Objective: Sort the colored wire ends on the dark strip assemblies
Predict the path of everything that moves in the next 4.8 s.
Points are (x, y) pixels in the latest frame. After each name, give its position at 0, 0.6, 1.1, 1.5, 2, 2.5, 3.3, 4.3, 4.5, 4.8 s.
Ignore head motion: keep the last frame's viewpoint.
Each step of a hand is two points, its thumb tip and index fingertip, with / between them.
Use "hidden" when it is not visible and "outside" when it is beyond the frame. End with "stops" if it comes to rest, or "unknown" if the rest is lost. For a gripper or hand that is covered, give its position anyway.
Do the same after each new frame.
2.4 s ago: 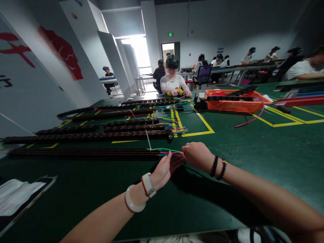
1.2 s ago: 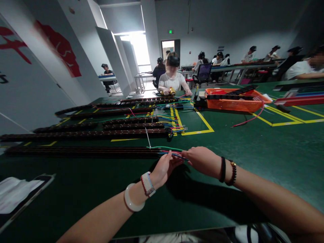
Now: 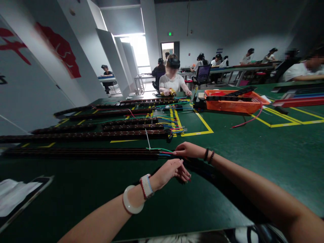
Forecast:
left hand: (185, 159)/(187, 174) (185, 160)/(187, 173) (176, 153)/(184, 159) (175, 154)/(178, 154) (174, 152)/(179, 155) (173, 151)/(180, 155) (174, 153)/(180, 155) (174, 153)/(179, 158) (175, 154)/(180, 157) (178, 155)/(185, 164)
right hand: (172, 154)/(176, 156) (173, 158)/(177, 159) (176, 155)/(180, 158) (175, 158)/(176, 158) (179, 158)/(187, 156) (183, 145)/(188, 147) (180, 157)/(185, 157) (179, 164)/(187, 163) (185, 166)/(185, 165) (188, 157)/(184, 159)

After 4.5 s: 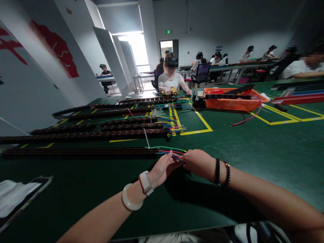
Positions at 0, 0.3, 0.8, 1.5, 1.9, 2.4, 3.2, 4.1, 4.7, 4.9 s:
bunch of colored wire ends: (175, 154) (174, 152) (174, 152) (169, 152) (169, 152) (170, 152) (169, 152) (176, 154) stops
left hand: (174, 153)/(179, 156) (177, 154)/(184, 163) (183, 158)/(186, 168) (183, 158)/(186, 170) (183, 158)/(186, 170) (180, 157)/(187, 163) (175, 153)/(176, 154) (175, 153)/(180, 154) stops
right hand: (185, 165)/(185, 164) (187, 156)/(183, 158) (186, 157)/(183, 158) (172, 152)/(175, 154) (171, 153)/(175, 155) (174, 154)/(178, 157) (176, 158)/(175, 156) (187, 166)/(190, 162) (185, 140)/(190, 142) (184, 142)/(190, 144)

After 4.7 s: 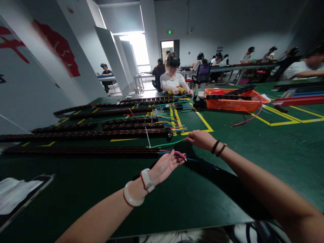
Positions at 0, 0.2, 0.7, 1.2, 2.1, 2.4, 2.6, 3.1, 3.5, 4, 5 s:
bunch of colored wire ends: (177, 153) (177, 154) (176, 150) (176, 150) (176, 151) (172, 150) (171, 150) (175, 151) (176, 153) (172, 150) (177, 151)
left hand: (175, 151)/(181, 153) (174, 151)/(181, 153) (175, 150)/(180, 151) (175, 150)/(181, 151) (174, 151)/(180, 153) (174, 152)/(179, 153) (174, 152)/(178, 154) (175, 151)/(180, 153) (178, 152)/(183, 159) (177, 159)/(175, 165) (192, 197)/(208, 186)
right hand: (186, 139)/(191, 141) (185, 142)/(191, 144) (180, 150)/(188, 150) (180, 149)/(187, 152) (181, 152)/(187, 153) (177, 152)/(181, 151) (177, 154)/(180, 154) (181, 158)/(187, 159) (184, 158)/(189, 161) (176, 162)/(182, 159) unknown

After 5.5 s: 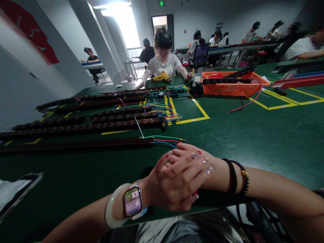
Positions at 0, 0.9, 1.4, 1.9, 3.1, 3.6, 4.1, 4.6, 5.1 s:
bunch of colored wire ends: (169, 142) (163, 140) (163, 141) (163, 142) (161, 141) (170, 144) (169, 143) (170, 140) (166, 138)
left hand: (194, 194)/(207, 175) (198, 199)/(195, 190) (192, 180)/(183, 182) (183, 155)/(179, 170) (167, 140)/(169, 142) (165, 138)/(173, 141) (163, 137)/(171, 144) (165, 138)/(173, 139) (166, 138)/(171, 138)
right hand: (173, 175)/(163, 164) (168, 144)/(170, 137) (167, 146)/(169, 144) (167, 143)/(170, 146) (172, 145)/(174, 144) (181, 159)/(188, 156) (181, 146)/(182, 147) (180, 128)/(185, 130) (171, 136)/(180, 136)

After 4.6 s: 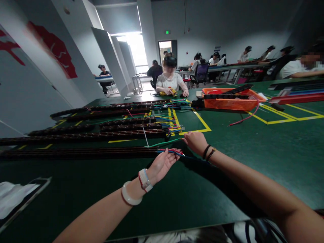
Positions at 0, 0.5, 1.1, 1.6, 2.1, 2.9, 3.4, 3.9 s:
left hand: (169, 148)/(177, 150) (170, 148)/(175, 148) (170, 149)/(176, 152) (171, 150)/(176, 151) (171, 149)/(178, 155) (178, 154)/(182, 164) stops
right hand: (183, 139)/(188, 141) (175, 146)/(183, 147) (177, 148)/(184, 150) (176, 150)/(185, 150) (185, 156)/(179, 153) (186, 161)/(179, 159) (177, 144)/(176, 142) (171, 149)/(174, 151)

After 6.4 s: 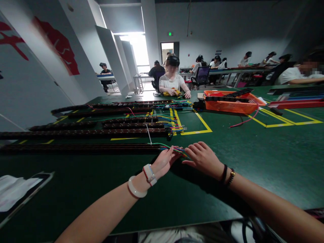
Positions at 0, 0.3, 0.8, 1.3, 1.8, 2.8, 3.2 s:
right hand: (183, 161)/(183, 151) (187, 160)/(189, 158) (186, 142)/(191, 143) (185, 144)/(190, 144) (181, 152)/(188, 154) (184, 144)/(194, 150) (190, 162)/(198, 168)

